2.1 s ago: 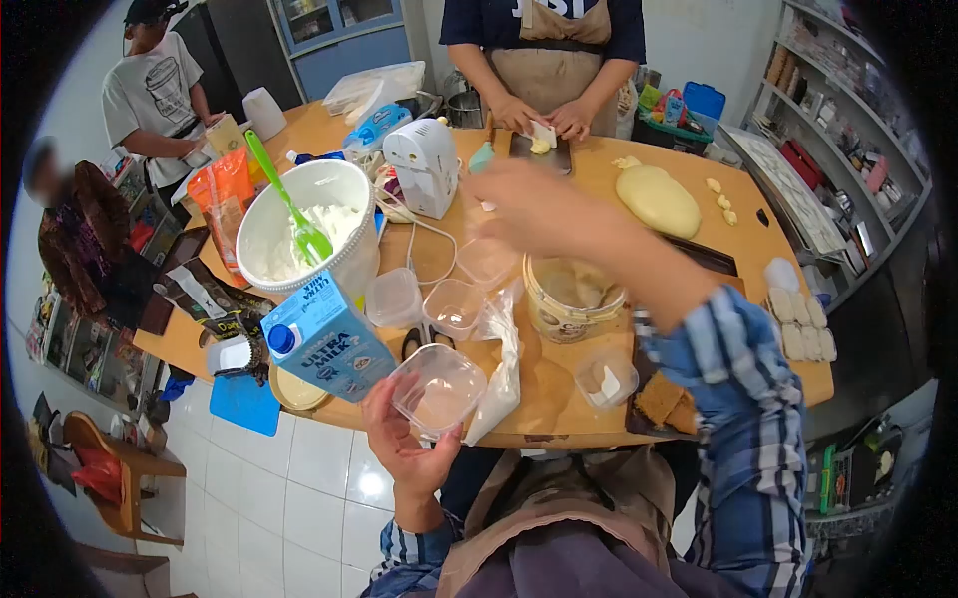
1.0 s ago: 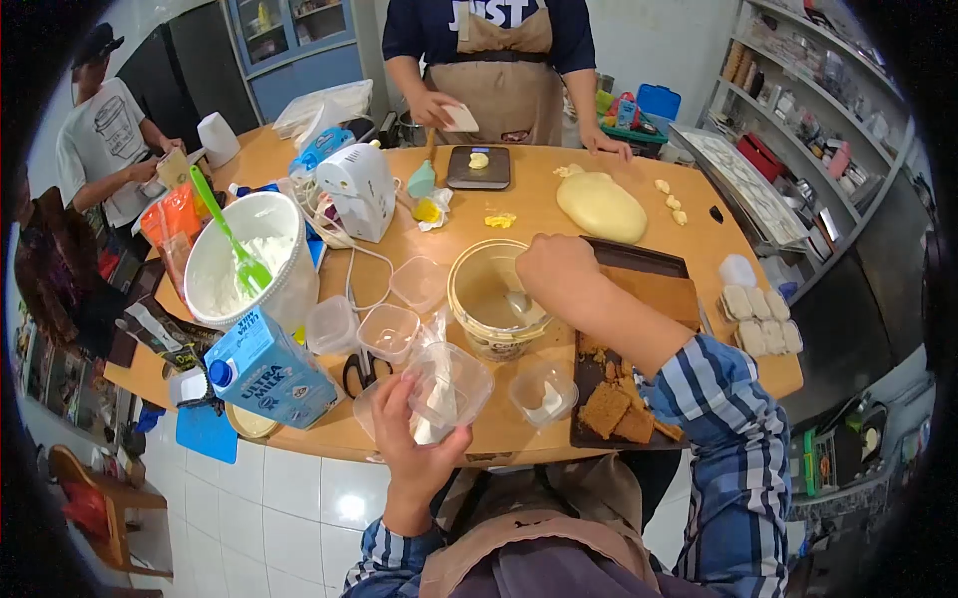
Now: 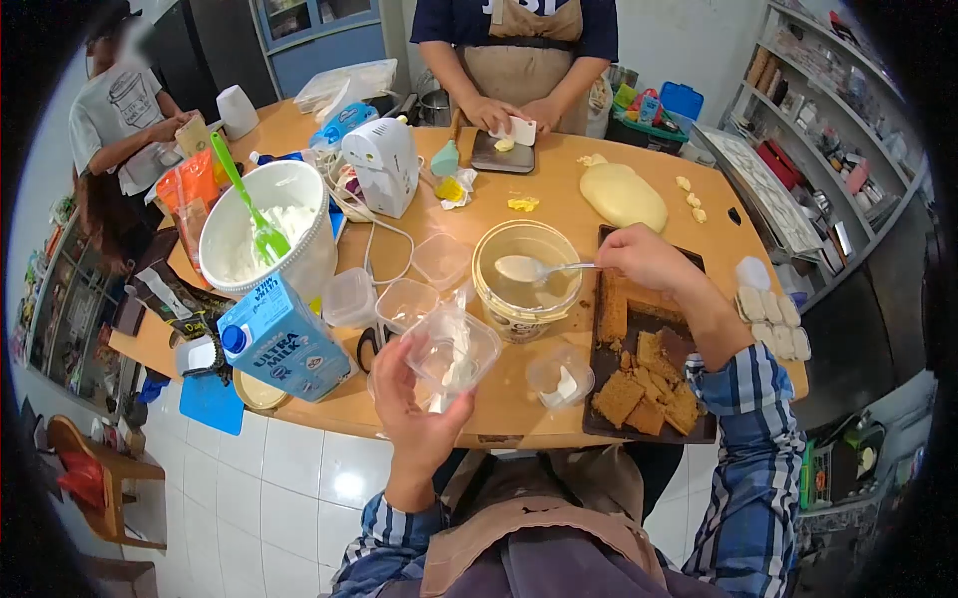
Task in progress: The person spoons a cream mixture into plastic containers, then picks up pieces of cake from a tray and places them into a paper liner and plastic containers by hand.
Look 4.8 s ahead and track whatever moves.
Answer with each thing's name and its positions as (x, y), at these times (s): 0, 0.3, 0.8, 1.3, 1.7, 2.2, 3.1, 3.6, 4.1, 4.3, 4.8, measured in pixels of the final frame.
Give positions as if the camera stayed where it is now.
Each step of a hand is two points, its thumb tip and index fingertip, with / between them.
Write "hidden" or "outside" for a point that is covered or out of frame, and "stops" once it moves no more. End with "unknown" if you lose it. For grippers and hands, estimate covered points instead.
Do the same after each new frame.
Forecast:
clear square plastic container: (452, 350) (468, 320) (480, 311) (485, 306) (484, 303) (483, 299) (494, 309) (525, 354) (532, 365) (515, 362) (497, 360)
metal spoon: (542, 269) (569, 236) (580, 218) (584, 220) (586, 219) (578, 213) (519, 313) (621, 432) (595, 428) (570, 427) (524, 414)
left hand: (468, 387)/(411, 338) (485, 361)/(418, 307) (495, 351)/(429, 298) (500, 345)/(440, 294) (498, 340)/(441, 289) (495, 337)/(444, 289) (510, 350)/(446, 295) (537, 393)/(473, 340) (541, 409)/(479, 354) (527, 407)/(464, 351) (508, 405)/(444, 348)
right hand: (599, 262)/(603, 269) (632, 232)/(631, 241) (644, 210)/(646, 220) (649, 209)/(649, 221) (652, 206)/(651, 219) (651, 201)/(651, 215) (612, 276)/(618, 275) (701, 377)/(704, 362) (674, 404)/(672, 371) (657, 408)/(654, 375) (622, 407)/(610, 369)

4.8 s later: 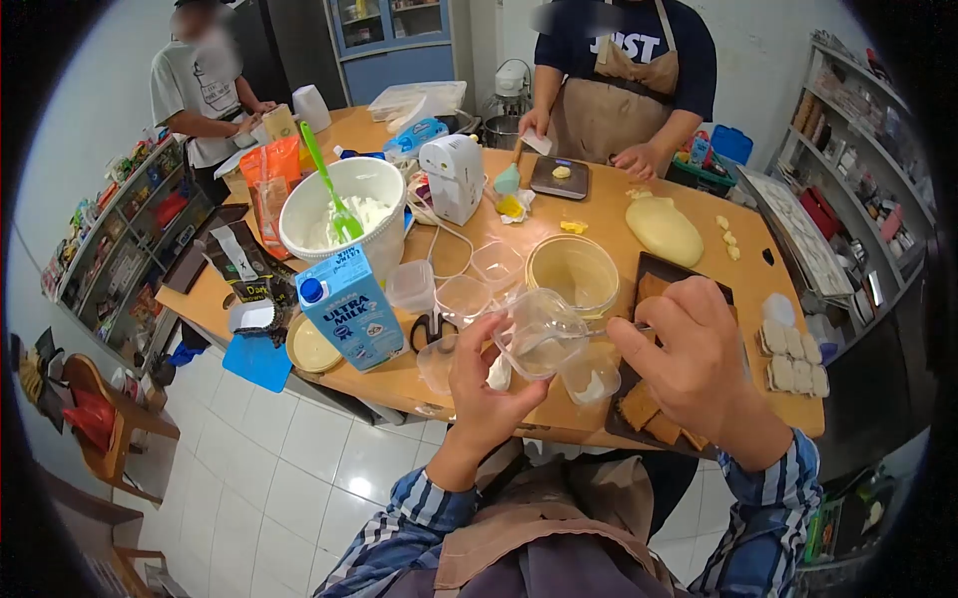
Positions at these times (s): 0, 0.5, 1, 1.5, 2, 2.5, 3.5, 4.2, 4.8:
clear square plastic container: (540, 333) (548, 337) (525, 324) (512, 326) (505, 332) (514, 328) (546, 302) (548, 299) (554, 303)
metal spoon: (563, 335) (574, 336) (561, 305) (593, 283) (567, 294) (596, 271) (613, 229) (620, 226) (582, 277)
left hand: (544, 377)/(499, 316) (553, 380)/(507, 318) (528, 364)/(482, 306) (521, 365)/(475, 308) (515, 370)/(463, 316) (523, 365)/(472, 312) (550, 336)/(514, 287) (557, 332)/(519, 281) (558, 340)/(520, 288)
right hand: (637, 362)/(629, 326) (652, 373)/(648, 338) (631, 295)/(627, 291) (640, 270)/(641, 272) (581, 282)/(584, 281) (644, 264)/(646, 268) (668, 221)/(670, 231) (676, 216)/(675, 226) (638, 266)/(640, 261)

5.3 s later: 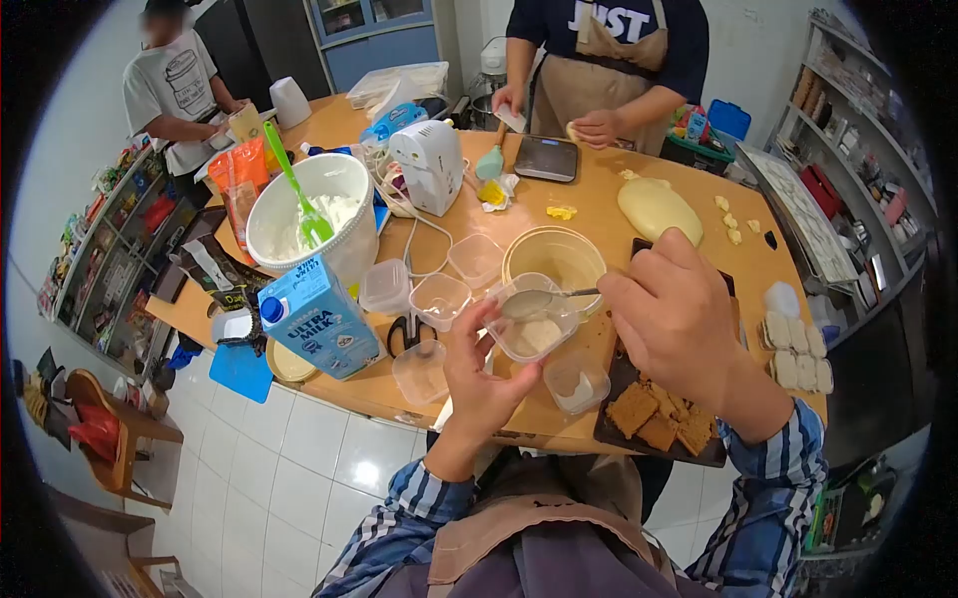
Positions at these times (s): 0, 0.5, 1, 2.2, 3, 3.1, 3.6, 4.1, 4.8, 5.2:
clear square plastic container: (531, 318) (522, 329) (514, 331) (519, 342) (529, 320) (532, 312) (531, 303) (521, 305) (503, 332) (546, 352)
metal spoon: (551, 298) (533, 309) (528, 321) (556, 319) (575, 273) (577, 265) (573, 255) (586, 225) (581, 302) (594, 301)
left hand: (538, 359)/(489, 302) (534, 371)/(479, 318) (528, 367)/(472, 333) (519, 376)/(480, 321) (535, 357)/(490, 298) (536, 348)/(494, 292) (537, 339)/(494, 284) (528, 342)/(482, 290) (517, 375)/(459, 320) (546, 395)/(503, 335)
right hand: (624, 317)/(626, 298) (631, 353)/(620, 313) (624, 360)/(612, 329) (640, 360)/(633, 329) (649, 276)/(643, 275) (650, 271)/(644, 270) (644, 259)/(639, 259) (651, 237)/(648, 240) (597, 284)/(606, 282) (638, 291)/(648, 283)

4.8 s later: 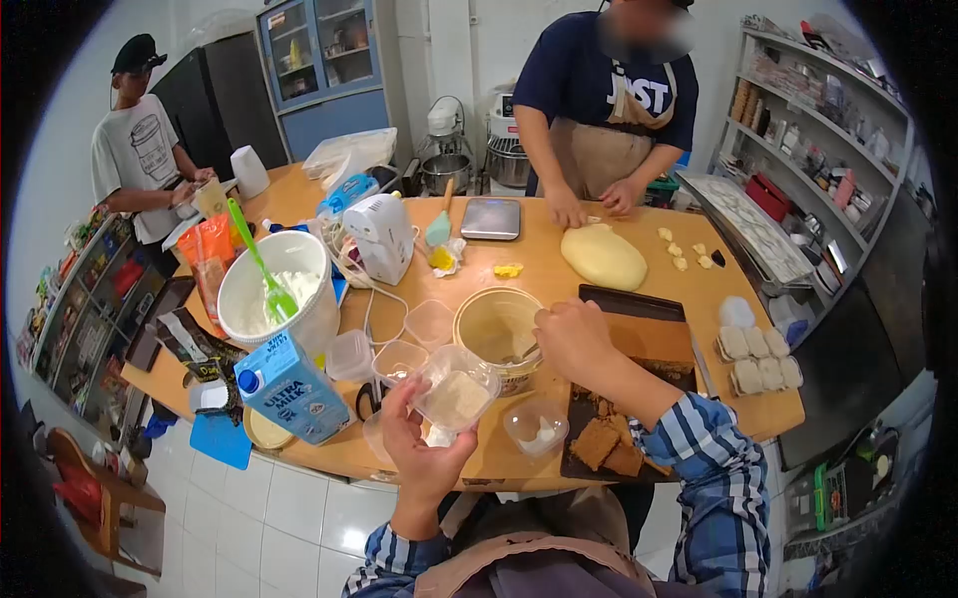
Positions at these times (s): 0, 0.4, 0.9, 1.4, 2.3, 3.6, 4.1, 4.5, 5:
clear square plastic container: (455, 389) (495, 402) (546, 440) (616, 467) (643, 474) (627, 468) (618, 468) (634, 469) (664, 478)
crumpled white tissue: hidden hidden (706, 411) (706, 411) (706, 411) (743, 452) (746, 461) (736, 468) (729, 482)
left hand: (473, 425)/(415, 382) (502, 440)/(454, 391) (548, 475)/(515, 410) (615, 503)/(600, 439) (635, 502)/(631, 451) (621, 498)/(615, 441) (617, 499)/(605, 439) (631, 496)/(624, 437) (659, 505)/(661, 453)
right hand: (541, 334)/(549, 331) (576, 336)/(585, 328) (780, 434)/(782, 428) (736, 473)/(740, 465) (717, 454)/(713, 449) (746, 462)/(745, 446) (747, 471)/(752, 459) (732, 474)/(737, 462) (715, 487)/(724, 475)

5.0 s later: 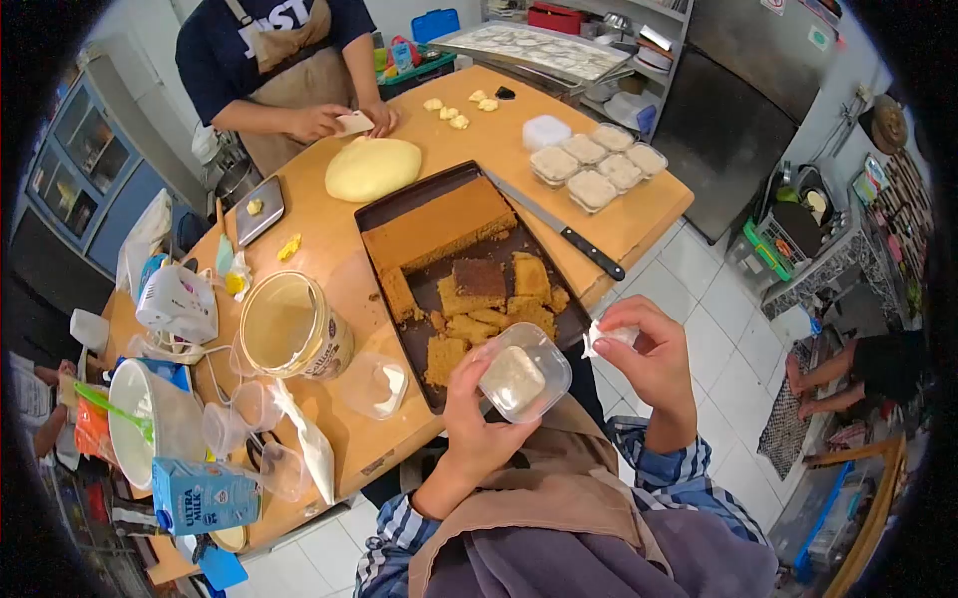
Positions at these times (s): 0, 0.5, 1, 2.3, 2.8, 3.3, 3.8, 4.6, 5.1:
clear square plastic container: (521, 374) (530, 384) (517, 383) (524, 388) (454, 403) (365, 429) (369, 432) (301, 470) (293, 465)
crumpled white tissue: (611, 336) (573, 352) (556, 357) (548, 363) (610, 243) (590, 239) stops
thin brown cake slice: (531, 317) (531, 317) (531, 317) (531, 317) (531, 317) (531, 317) (531, 317) (504, 322) (494, 321)
left hand: (543, 400)/(489, 354) (548, 405)/(508, 372) (537, 403)/(499, 382) (543, 406)/(505, 383) (487, 431)/(417, 398) (409, 445)/(327, 430) (409, 447)/(327, 431) (340, 476)/(269, 476) (330, 470)/(263, 470)
right hand: (597, 348)/(600, 330) (562, 359)/(564, 347) (549, 357)/(544, 351) (552, 378)/(546, 368) (611, 238)/(609, 234) (595, 234)/(597, 230) (601, 267)/(602, 253) (482, 347)/(478, 329) (501, 318)/(499, 309)

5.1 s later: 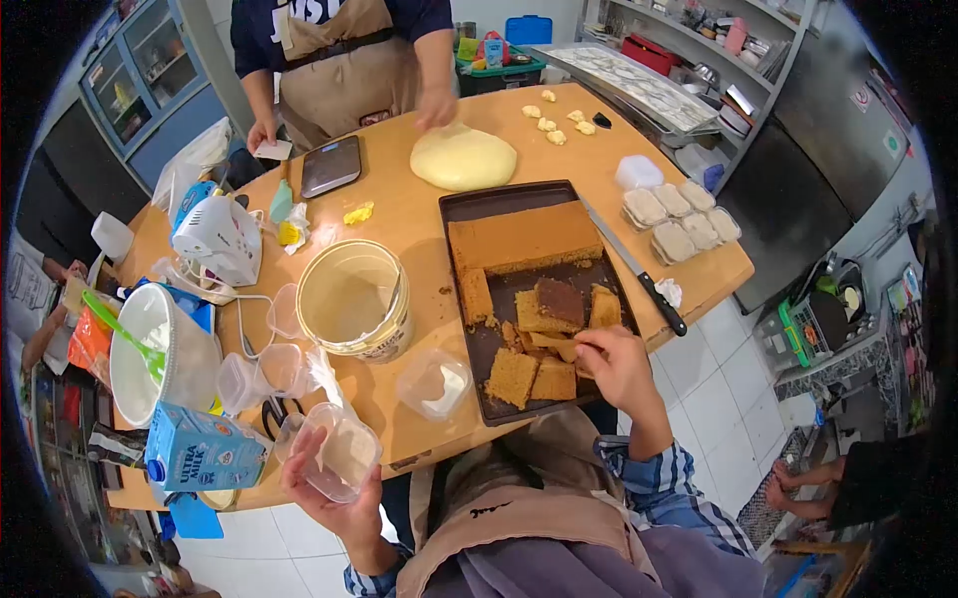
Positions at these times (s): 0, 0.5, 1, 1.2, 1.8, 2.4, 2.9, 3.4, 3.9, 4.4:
thin brown cake slice: (576, 350) (620, 337) (619, 335) (620, 333) stops
small brown cake strip: (545, 341) (545, 341) (545, 341) (545, 341) (545, 341) (545, 341) (552, 341) (560, 345) (616, 335) (615, 333)
right hand: (582, 349)/(581, 339) (639, 337)/(637, 334) (630, 343)/(636, 333) (587, 353)/(593, 344) (561, 356)/(568, 353) (627, 335)/(631, 328) (561, 351)/(570, 342) (572, 354)/(575, 351) (628, 344)/(635, 331) (615, 352)/(622, 319)

